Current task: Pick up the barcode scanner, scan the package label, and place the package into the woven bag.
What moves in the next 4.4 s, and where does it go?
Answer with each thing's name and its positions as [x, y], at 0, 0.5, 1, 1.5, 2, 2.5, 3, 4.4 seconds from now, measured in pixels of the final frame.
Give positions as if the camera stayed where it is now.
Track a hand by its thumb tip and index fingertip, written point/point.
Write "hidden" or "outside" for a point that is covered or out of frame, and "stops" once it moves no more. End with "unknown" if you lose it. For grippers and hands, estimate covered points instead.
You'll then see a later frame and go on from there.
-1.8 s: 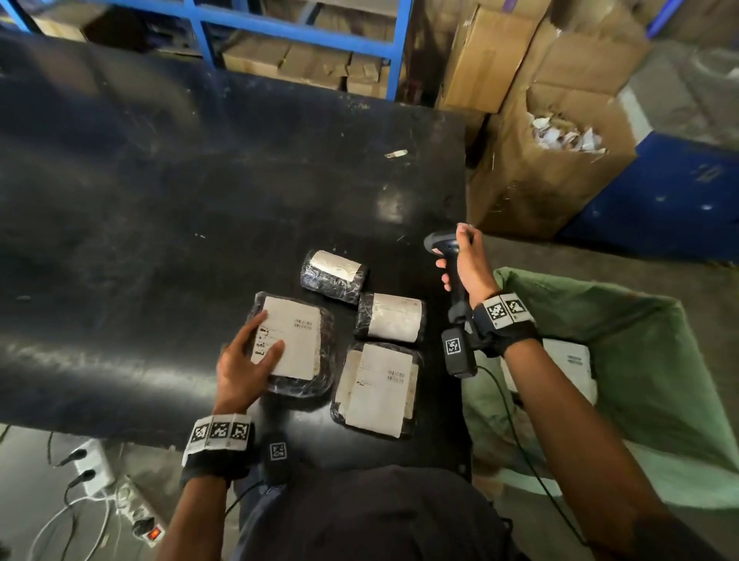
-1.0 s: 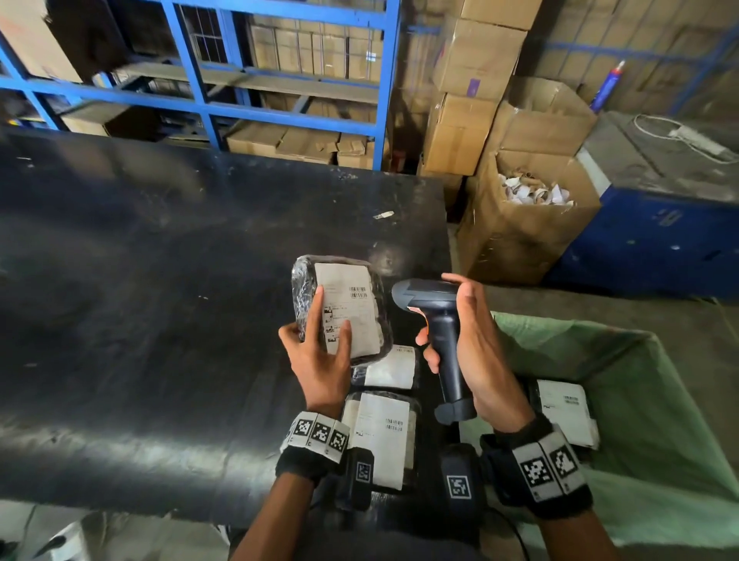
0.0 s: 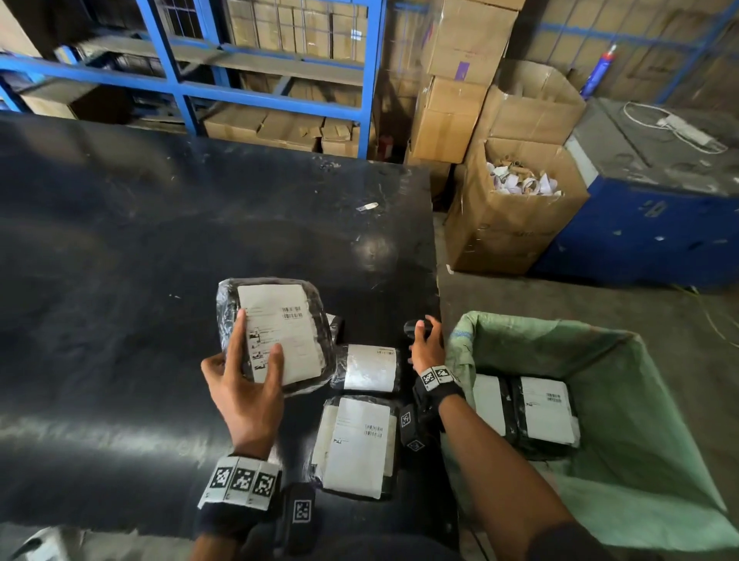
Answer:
black handheld barcode scanner: [413, 335] [412, 369] [412, 369] [412, 369] [412, 369] [412, 369] [412, 369] [419, 364]
flat black package with white label: [275, 333] [303, 313] [385, 309] [532, 358] [544, 391] [485, 388] [495, 398] [495, 398]
left hand: [277, 348]/[238, 317] [300, 325]/[262, 292] [377, 317]/[348, 279] [495, 359]/[468, 314] [502, 417]/[485, 371] [491, 416]/[479, 372] [487, 412]/[476, 366] [373, 466]/[344, 412]
right hand: [418, 321]/[423, 317] [422, 315]/[436, 303] [406, 321]/[418, 286] [548, 368]/[558, 334] [549, 379]/[549, 364] [491, 391]/[498, 371] [510, 344]/[507, 344] [420, 342]/[430, 334]

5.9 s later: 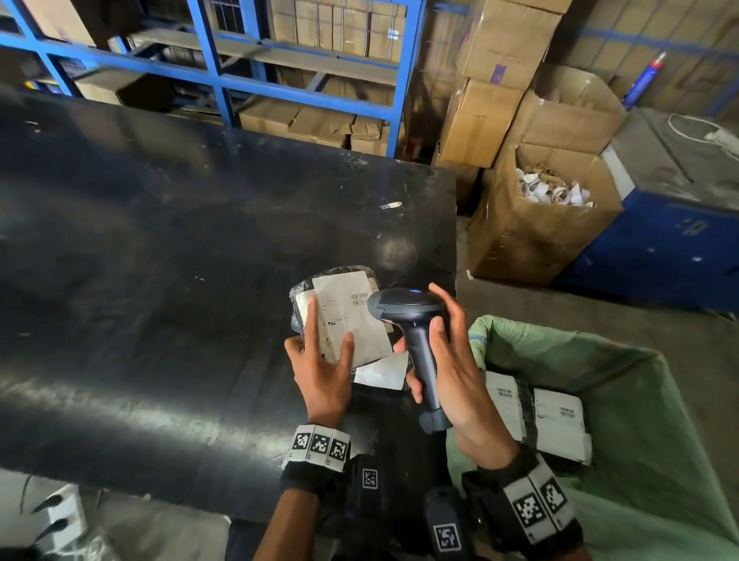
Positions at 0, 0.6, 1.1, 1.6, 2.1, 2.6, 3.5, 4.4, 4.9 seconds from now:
black handheld barcode scanner: [418, 345] [434, 351] [427, 388] [420, 415] [420, 415] [420, 415] [420, 415] [420, 415] [428, 404]
flat black package with layered white labels: [342, 316] [320, 329] [322, 336] [395, 338] [475, 350] [592, 407] [562, 415] [571, 423] [571, 423]
left hand: [350, 334]/[307, 300] [325, 348]/[281, 312] [322, 358]/[281, 316] [393, 353]/[362, 309] [473, 361]/[445, 314] [513, 405]/[495, 365] [500, 410]/[495, 369] [345, 310]/[343, 291] [324, 305]/[318, 284]
right hand: [437, 318]/[430, 285] [442, 341]/[453, 320] [428, 383]/[446, 368] [447, 352]/[457, 320] [498, 366]/[511, 334] [615, 406]/[616, 385] [585, 421]/[596, 394] [437, 356]/[442, 347] [432, 373]/[443, 365]

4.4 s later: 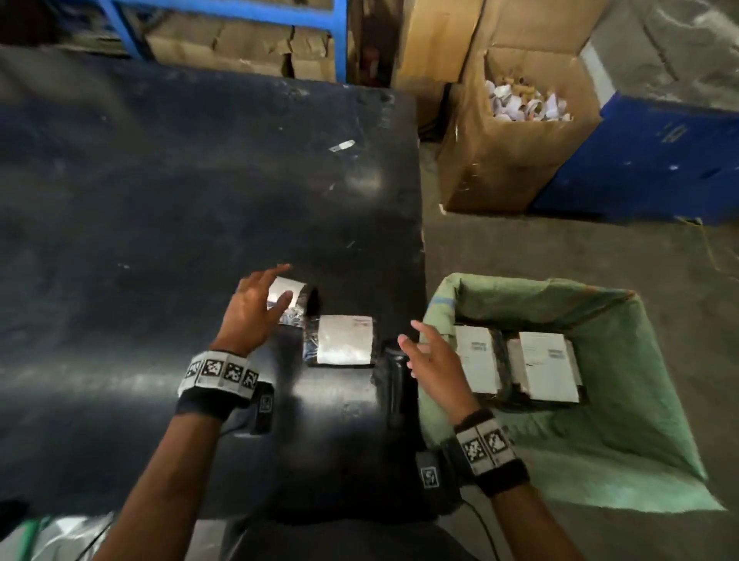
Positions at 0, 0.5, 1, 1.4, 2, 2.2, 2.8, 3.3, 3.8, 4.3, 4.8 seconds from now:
black handheld barcode scanner: [394, 382] [401, 372] [399, 371] [402, 351] [379, 359] [375, 366] [372, 381] [386, 417] stops
cylindrical black package with white label: [289, 302] [279, 299] [262, 325] [234, 329] [260, 325] [261, 331] [248, 348] [248, 384] [314, 377] [397, 391] [530, 357]
left hand: [290, 295]/[286, 271] [271, 283]/[263, 258] [251, 351]/[245, 306] [234, 352]/[203, 324] [271, 359]/[225, 332] [269, 367]/[228, 340] [263, 381]/[215, 356] [264, 418]/[215, 390] [304, 421]/[270, 370] [374, 426]/[362, 363] [489, 376]/[464, 332]
right hand: [400, 336]/[406, 321] [399, 347]/[412, 334] [397, 345]/[403, 335] [403, 327]/[407, 311] [380, 338]/[365, 307] [376, 347]/[357, 316] [362, 374]/[352, 350] [391, 393]/[399, 380] [380, 424]/[408, 359] [429, 446]/[436, 361] [563, 392]/[553, 334]

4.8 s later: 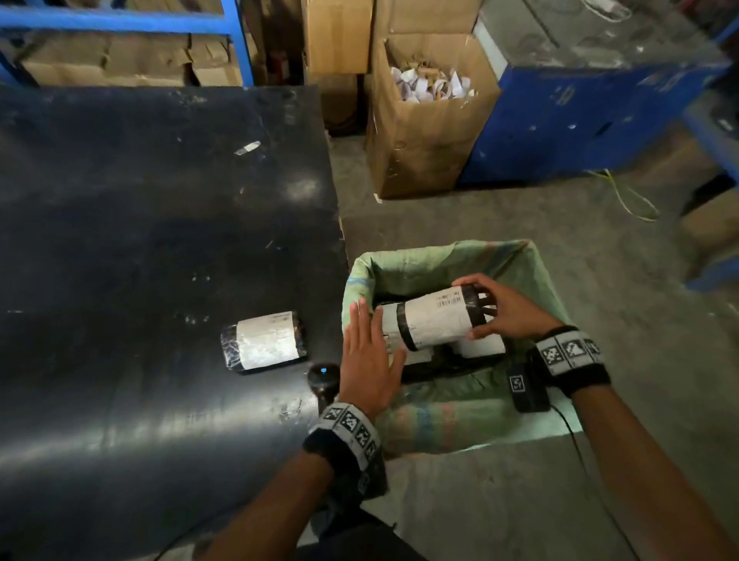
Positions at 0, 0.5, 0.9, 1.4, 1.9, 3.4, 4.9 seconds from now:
black handheld barcode scanner: [324, 391] [324, 391] [324, 391] [324, 391] [331, 405] [317, 380] hidden
cylindrical black package with white label: [441, 317] [402, 303] stops
cylindrical black package with white label: [264, 341] [264, 341] [264, 341] [264, 341] [263, 348] [220, 333] [406, 353]
left hand: [402, 343]/[376, 307] [404, 350]/[381, 316] [401, 347]/[387, 313] [251, 334]/[236, 309] [250, 369]/[245, 322] [217, 366]/[181, 323] [377, 377]/[364, 316]
right hand: [471, 343]/[456, 291] [423, 319]/[420, 280] [427, 313]/[428, 274] [309, 378]/[330, 355] [317, 369]/[335, 358] [299, 346]/[296, 336] [433, 399]/[427, 321]

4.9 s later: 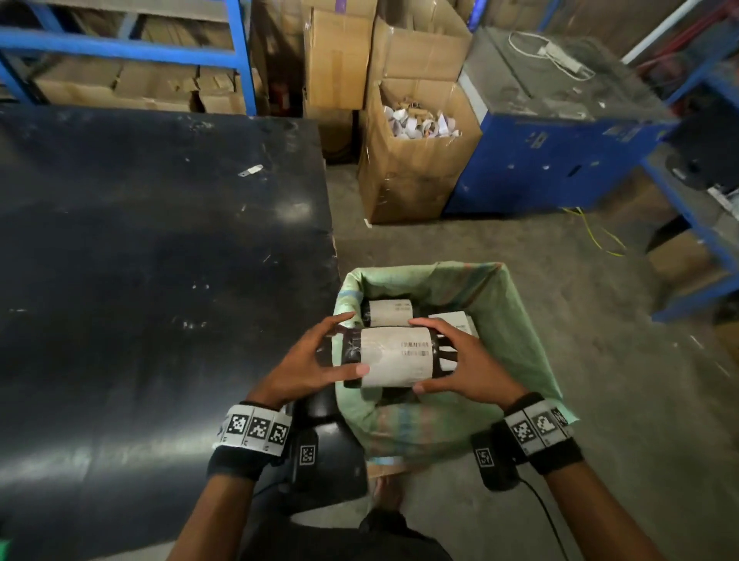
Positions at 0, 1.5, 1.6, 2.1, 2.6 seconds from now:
black handheld barcode scanner: hidden [298, 408] [298, 408] [298, 408] [289, 332]
cylindrical black package with white label: [391, 356] [458, 312] stops
left hand: [366, 371]/[356, 319] [309, 353]/[298, 332] [260, 360]/[251, 343] [188, 385]/[181, 358] [191, 387]/[178, 358]
right hand: [414, 392]/[410, 325] [396, 319]/[400, 292] [350, 339]/[355, 314] [292, 365]/[302, 352] [277, 294]/[281, 291]

